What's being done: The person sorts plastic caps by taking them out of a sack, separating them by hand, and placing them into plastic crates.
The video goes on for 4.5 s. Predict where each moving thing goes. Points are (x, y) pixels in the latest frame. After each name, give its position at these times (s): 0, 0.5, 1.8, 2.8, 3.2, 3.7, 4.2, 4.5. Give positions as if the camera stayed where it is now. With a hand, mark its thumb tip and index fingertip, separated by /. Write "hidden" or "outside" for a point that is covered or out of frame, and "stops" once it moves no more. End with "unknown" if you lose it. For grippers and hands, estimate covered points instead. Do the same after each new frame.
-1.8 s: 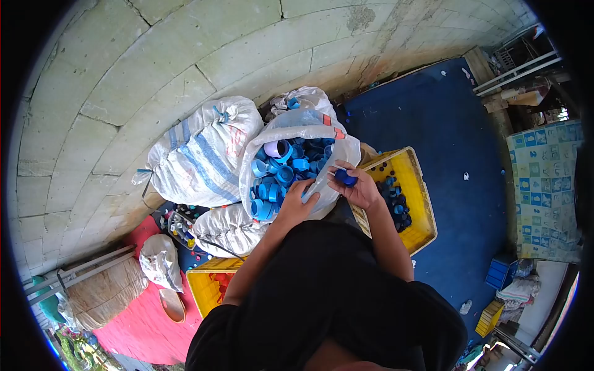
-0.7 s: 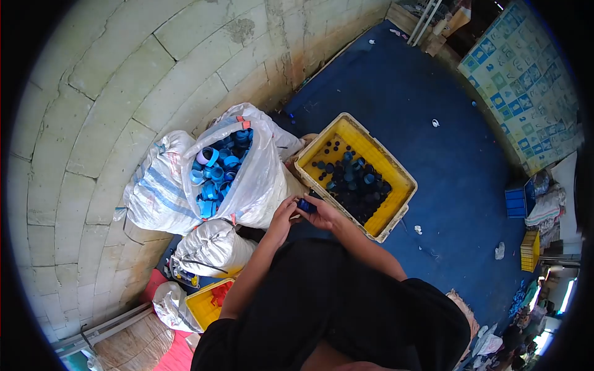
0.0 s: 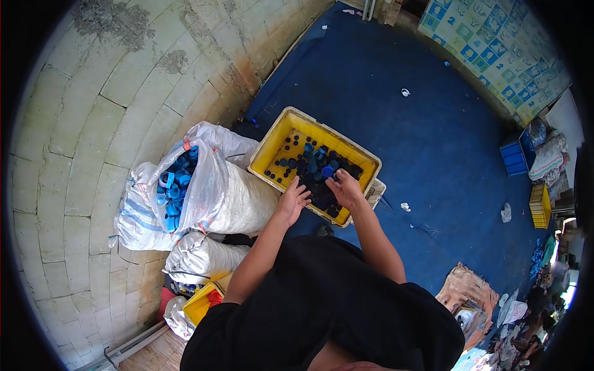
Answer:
open white sack of blue caps: (206, 188) (206, 188) (197, 185) (194, 185) (189, 182) (185, 183) (181, 182) (180, 184)
left hand: (296, 177)/(298, 177) (289, 193)/(296, 191) (186, 199)/(173, 193) (201, 192)/(201, 186) (193, 186)/(194, 182) (193, 188)/(192, 185) (177, 194)/(173, 189) (168, 186)/(164, 179)
right hand: (339, 170)/(338, 169) (326, 199)/(323, 194) (193, 204)/(194, 203) (191, 168)/(187, 169) (201, 162)/(199, 160) (198, 169)/(195, 168) (184, 160)/(188, 155) (171, 178)/(179, 182)

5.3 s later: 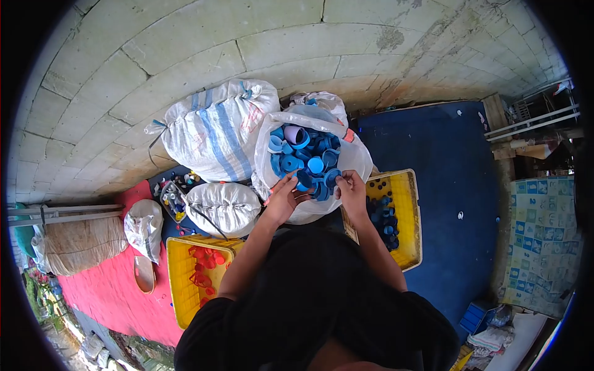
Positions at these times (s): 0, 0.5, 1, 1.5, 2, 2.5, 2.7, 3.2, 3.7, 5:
round blue cap: (303, 180) (293, 194) (280, 194) (279, 195) (272, 197) (290, 191) (289, 194) (275, 187) (277, 208) hidden
wide dark blue cap: hidden hidden hidden hidden hidden (301, 177) (292, 186) (285, 184) (288, 208) hidden
left hand: (295, 178)/(301, 170) (282, 184)/(296, 180) (266, 185)/(284, 180) (264, 185)/(282, 183) (257, 191)/(273, 185) (277, 186)/(286, 180) (278, 186)/(285, 178) (274, 192)/(275, 180) (273, 209)/(275, 203) (365, 266)/(364, 265)
right hand: (337, 178)/(339, 178) (303, 186)/(306, 185) (332, 174)/(332, 163) (312, 161)/(312, 157) (304, 177)/(309, 174) (307, 185)/(308, 180) (300, 196)/(299, 192) (282, 196)/(285, 187) (283, 221)/(285, 212) (380, 274)/(379, 266)

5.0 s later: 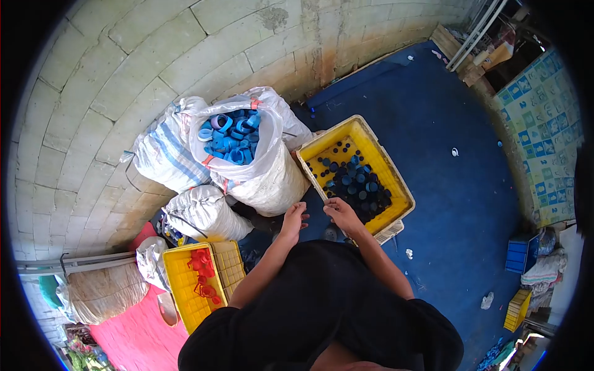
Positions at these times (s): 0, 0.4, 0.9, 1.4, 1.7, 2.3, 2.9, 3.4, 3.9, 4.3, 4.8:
open white sack of blue caps: (246, 151) (246, 151) (243, 139) stops
small blue cap: hidden hidden hidden hidden (217, 150) (190, 152) (192, 157) (201, 148) (204, 135) (196, 142) (184, 148)
wide blue cap: hidden hidden hidden hidden hidden hidden hidden hidden (208, 127) (199, 136) (187, 142)
left hand: (304, 205)/(305, 205) (246, 179)/(246, 177) (218, 171)/(216, 163) (206, 179)/(209, 178) (210, 155)/(211, 153) (192, 153)/(192, 153) (193, 157)/(195, 159) (200, 148)/(204, 150) (205, 134)/(209, 126) (189, 138)/(199, 131) (182, 147)/(189, 139)
right hand: (325, 208)/(325, 203) (270, 194)/(273, 190) (222, 145)/(223, 142) (234, 134)/(237, 130) (220, 141)/(223, 138) (224, 133)/(227, 129) (231, 131)/(232, 127) (223, 125)/(227, 132) (205, 134)/(218, 130) (209, 113)/(215, 120) (186, 152)/(187, 150)

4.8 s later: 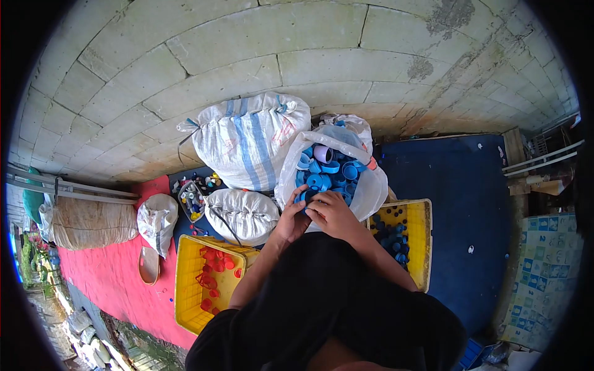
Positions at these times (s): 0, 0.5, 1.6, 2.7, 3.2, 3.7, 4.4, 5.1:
small blue cap: (302, 198) (282, 202) (373, 278) hidden hidden hidden hidden hidden
wide blue cap: (311, 196) (289, 197) (382, 283) hidden hidden hidden hidden hidden
left hand: (303, 200)/(309, 186) (293, 204)/(286, 188) (373, 280)/(370, 275) (371, 290)/(373, 287) (343, 241)/(343, 235) (305, 230)/(313, 225) (316, 237)/(322, 232) (328, 228)/(328, 226)
right hand: (310, 213)/(310, 209) (292, 216)/(294, 200) (381, 291)/(379, 285) (379, 301)/(380, 291) (348, 266)/(350, 256) (320, 219)/(320, 214) (342, 176)/(335, 166) (342, 190)/(334, 175)

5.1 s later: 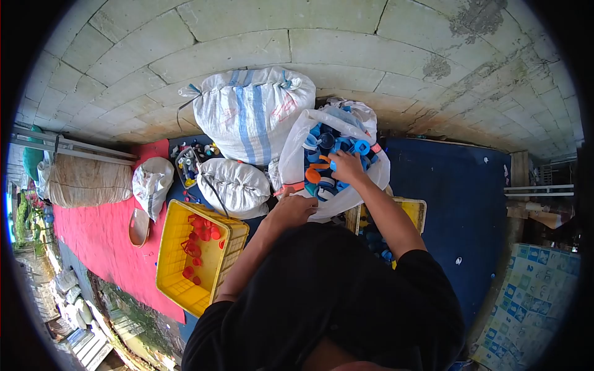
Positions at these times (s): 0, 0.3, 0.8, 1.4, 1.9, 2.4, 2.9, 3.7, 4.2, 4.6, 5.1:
shallow bright blue cap: hidden hidden hidden hidden hidden (308, 182) (284, 201) (328, 184) (312, 184) (309, 182) (304, 179)
light blue cup-shaped cap: hidden hidden hidden hidden hidden hidden hidden (378, 170) (359, 169) (352, 170) (333, 179)
left hand: (313, 211)/(313, 209) (312, 212)/(311, 210) (318, 209)/(317, 206) (316, 210)/(315, 206) (314, 196)/(315, 186) (315, 197)/(307, 174) (295, 210)/(280, 191) (334, 198)/(328, 174) (319, 196)/(312, 174) (315, 194)/(309, 173) (310, 191)/(305, 171)
right hand: (335, 175)/(330, 158) (341, 148)/(340, 132) (349, 177)/(345, 153) (343, 162)/(347, 154) (360, 155)/(356, 157) (332, 173)/(327, 179) (345, 159)/(346, 155) (378, 173)/(382, 173) (366, 174)/(369, 172) (359, 171)/(364, 169) (344, 175)/(347, 167)

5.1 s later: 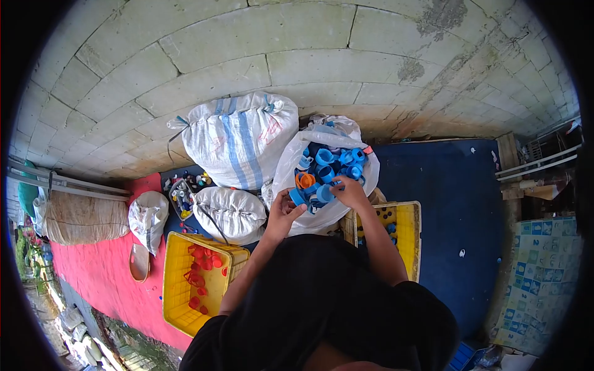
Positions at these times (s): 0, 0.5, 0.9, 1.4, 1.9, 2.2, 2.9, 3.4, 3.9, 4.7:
shallow bright blue cap: (297, 197) (286, 198) (314, 195) (280, 207) (252, 214) (247, 224) (242, 236) (319, 276) (363, 323) hidden
light blue cup-shaped cap: (325, 193) (309, 206) hidden hidden hidden hidden hidden hidden hidden hidden
large bright blue cap: hidden (333, 168) (325, 195) (291, 206) (262, 211) (256, 221) (250, 235) (329, 275) (368, 327) hidden
muted blue cap: hidden hidden hidden hidden hidden hidden hidden (359, 255) (373, 331) hidden
left hand: (305, 206)/(297, 188) (294, 209)/(285, 191) (321, 205)/(317, 188) (290, 208)/(289, 196) (253, 211)/(255, 202) (248, 221)/(251, 213) (245, 234)/(247, 227) (327, 281)/(326, 262) (369, 326)/(364, 317) (372, 323)/(373, 317)
right hand: (335, 188)/(337, 180) (334, 176)/(339, 171) (328, 210)/(327, 204) (304, 221)/(300, 213) (315, 171)/(319, 171) (322, 161)/(322, 166) (318, 164)/(320, 168) (356, 270)/(359, 264) (369, 336)/(368, 332) (379, 341)/(384, 332)

